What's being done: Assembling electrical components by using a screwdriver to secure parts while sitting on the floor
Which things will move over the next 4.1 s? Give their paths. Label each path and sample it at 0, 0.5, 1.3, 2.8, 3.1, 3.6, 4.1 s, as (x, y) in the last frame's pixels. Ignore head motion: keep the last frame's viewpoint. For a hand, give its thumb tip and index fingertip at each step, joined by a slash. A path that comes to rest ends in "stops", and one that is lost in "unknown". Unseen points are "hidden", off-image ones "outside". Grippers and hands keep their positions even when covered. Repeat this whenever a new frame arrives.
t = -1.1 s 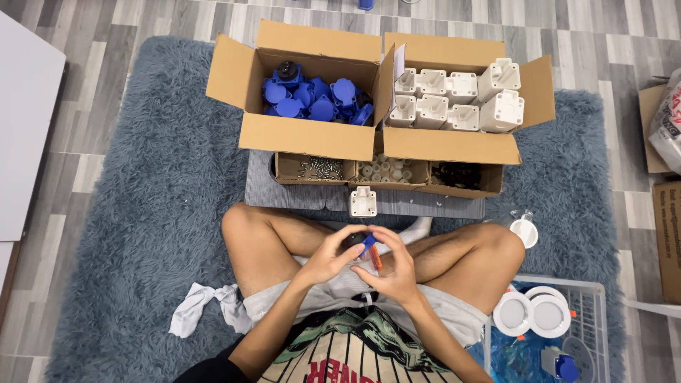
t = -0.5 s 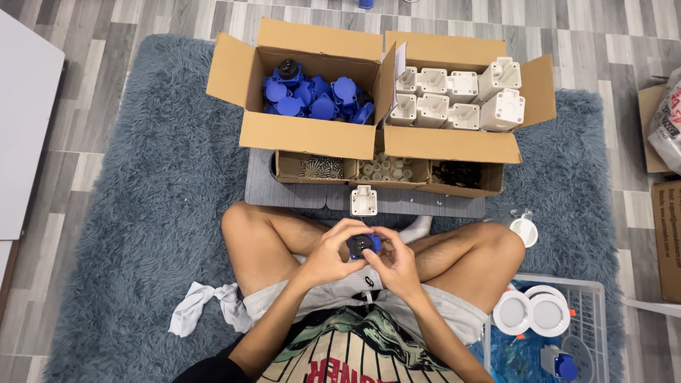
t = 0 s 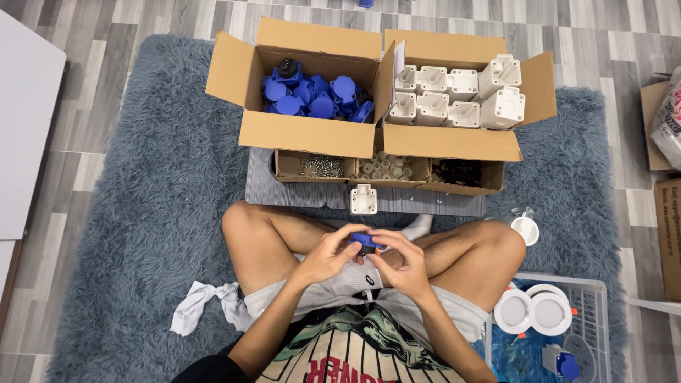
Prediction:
blue and black socket with cap: (364, 243) (365, 241) (363, 243) (363, 236) (364, 240) (360, 238) (355, 231)
left hand: (361, 244)/(371, 228) (368, 259)/(367, 225) (366, 256)/(371, 234) (366, 253)/(367, 233) (365, 256)/(370, 231) (358, 243)/(362, 231) (358, 245)/(362, 219)
right hand: (367, 254)/(372, 238) (377, 248)/(376, 229) (376, 247)/(372, 231) (375, 250)/(374, 225) (373, 251)/(373, 233) (380, 248)/(375, 229) (383, 246)/(378, 227)

